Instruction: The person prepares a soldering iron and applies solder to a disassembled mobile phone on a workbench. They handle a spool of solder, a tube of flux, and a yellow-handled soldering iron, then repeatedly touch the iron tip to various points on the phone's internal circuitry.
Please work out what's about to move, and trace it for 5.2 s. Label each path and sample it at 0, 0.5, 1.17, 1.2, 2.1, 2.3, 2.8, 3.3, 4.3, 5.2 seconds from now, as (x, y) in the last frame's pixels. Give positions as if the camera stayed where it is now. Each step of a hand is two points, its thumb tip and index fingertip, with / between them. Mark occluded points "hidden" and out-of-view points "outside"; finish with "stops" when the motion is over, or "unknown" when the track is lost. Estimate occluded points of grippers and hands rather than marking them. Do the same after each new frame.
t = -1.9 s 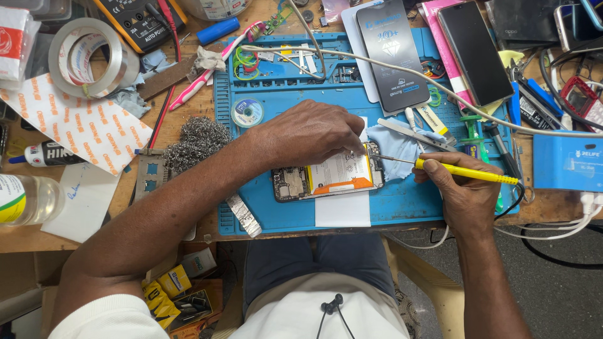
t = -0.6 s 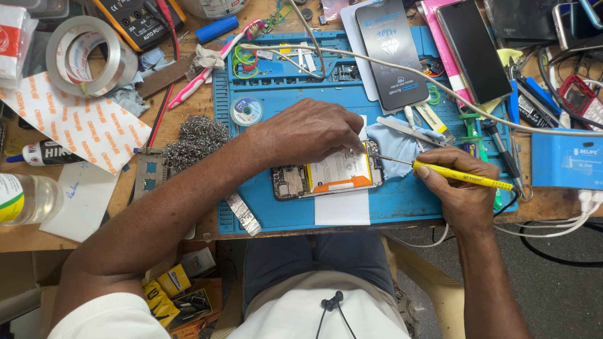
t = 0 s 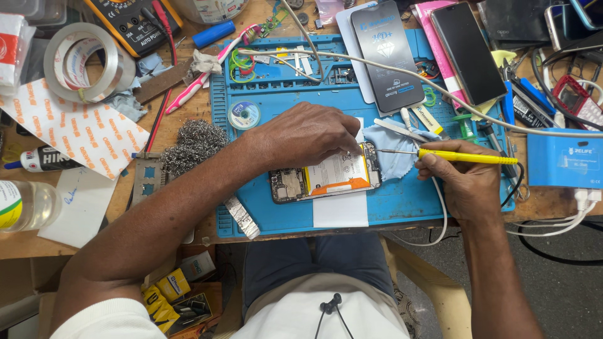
yellow-handled soldering iron: (452, 156) (447, 159) (449, 158) (449, 158) (464, 150) (489, 156) (426, 134) (414, 127) (396, 129) (389, 156)
left hand: (343, 152)/(363, 152) (343, 154)/(361, 152) (346, 152)/(363, 152) (346, 152)/(363, 152) (366, 154)/(373, 143) (367, 146)/(373, 135) (387, 131)/(395, 120) (382, 127)/(395, 113) (339, 153)/(359, 151) (341, 162)/(355, 152)
right hand: (424, 158)/(426, 147) (421, 160)/(423, 152) (422, 158)/(424, 150) (422, 158)/(424, 150) (446, 146)/(443, 142) (476, 141)/(473, 134) (370, 152)/(432, 97) (367, 141)/(420, 90) (365, 149)/(388, 92) (379, 172)/(375, 129)

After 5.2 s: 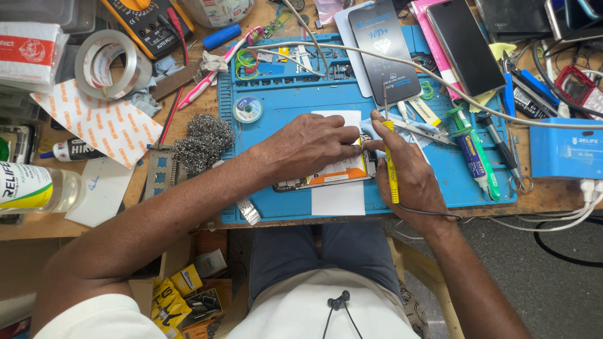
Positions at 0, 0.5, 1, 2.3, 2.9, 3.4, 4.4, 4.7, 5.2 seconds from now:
yellow-handled soldering iron: (390, 151) (384, 153) (391, 153) (416, 143) (368, 101) (410, 119) (362, 121) (354, 100) (402, 106)
left hand: (344, 157)/(359, 148) (349, 145)/(342, 141) (359, 138)/(358, 134) (287, 114)/(326, 87) (282, 165)/(297, 138) (326, 182)/(338, 150) (320, 207)/(312, 171) (326, 200)/(316, 157) (321, 202)/(313, 160)
right hand: (382, 167)/(375, 123) (381, 173)/(370, 130) (385, 175)/(379, 126) (387, 157)/(416, 106) (333, 122)/(366, 59) (373, 140)/(409, 81) (338, 144)/(356, 78) (328, 122)/(358, 56) (359, 132)/(404, 69)

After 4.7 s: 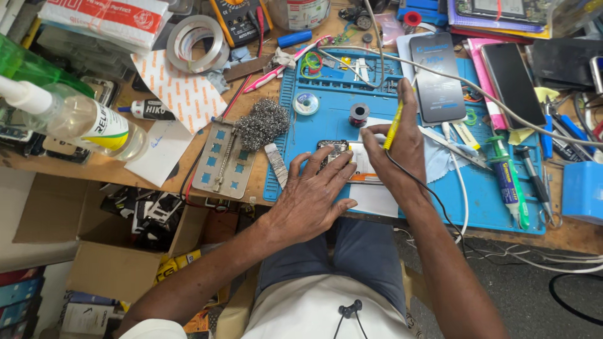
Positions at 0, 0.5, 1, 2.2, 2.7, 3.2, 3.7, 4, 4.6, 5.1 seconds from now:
yellow-handled soldering iron: (397, 118) (440, 131) (421, 125) (451, 145) (445, 149) (431, 154) (452, 174) (427, 166) (478, 191) (442, 223)
left hand: (353, 204)/(351, 163) (347, 206)/(347, 165) (347, 206)/(349, 166) (344, 207)/(347, 165) (367, 170)/(394, 150) (379, 184)/(399, 155) (375, 195)/(394, 159) (377, 198)/(394, 160) (380, 200)/(393, 163) (382, 203)/(392, 165)
right hand: (367, 133)/(409, 79) (394, 148)/(448, 98) (394, 147)/(429, 87) (410, 162)/(459, 109) (407, 162)/(453, 111) (404, 161)/(433, 118) (424, 174)/(457, 129) (412, 182)/(428, 135) (470, 190)/(477, 154) (424, 208)/(432, 193)

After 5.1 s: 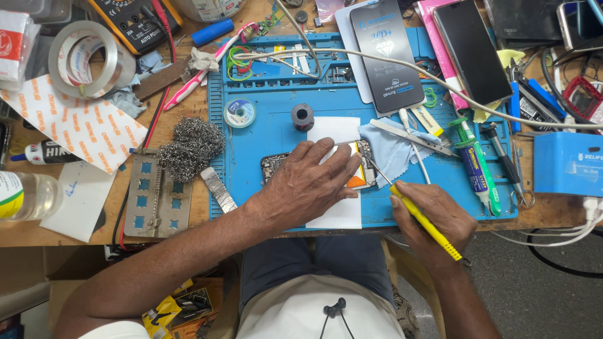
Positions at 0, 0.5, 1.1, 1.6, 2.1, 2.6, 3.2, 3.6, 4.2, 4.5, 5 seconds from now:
yellow-handled soldering iron: (415, 212) (411, 209) (409, 208) (457, 174) (444, 156) stops
right hand: (395, 197)/(401, 182) (389, 196)/(395, 179) (389, 195)/(394, 179) (434, 163)/(433, 155) (422, 149)/(416, 151) (421, 149)/(416, 150) (421, 148)/(415, 149) (422, 147)/(417, 150) (421, 147)/(416, 150) (421, 146)/(416, 149) (425, 144)/(419, 147)

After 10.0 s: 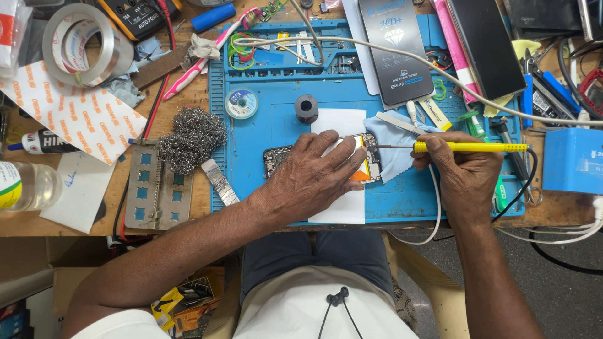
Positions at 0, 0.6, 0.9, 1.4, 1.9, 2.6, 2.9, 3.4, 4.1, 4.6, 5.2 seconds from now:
yellow-handled soldering iron: (452, 147) (456, 146) (455, 150) (473, 150) (450, 196) (390, 160) (389, 127) (375, 90) (364, 78) (341, 64) (340, 70)
small dark spool of solder wire: (306, 108) (306, 108) (306, 108) (306, 108) (306, 108) (306, 108) (306, 108) (306, 108) (311, 100) (265, 110) (276, 121)
left hand: (355, 191)/(362, 153) (354, 191)/(362, 153) (354, 191)/(361, 153) (347, 190)/(354, 153) (345, 197)/(356, 162) (340, 195)/(359, 164) (341, 179)/(354, 148) (348, 167)/(341, 121) (328, 107)/(325, 76) (288, 109)/(283, 84) (315, 144)/(307, 110)
right hand: (430, 140)/(423, 140) (434, 139)/(427, 140) (434, 140)/(427, 141) (459, 138)/(446, 139) (429, 182)/(435, 165) (371, 163)/(373, 131) (363, 140)/(370, 95) (353, 103)/(349, 54) (347, 100)/(340, 47) (317, 98)/(314, 35) (322, 98)/(318, 42)

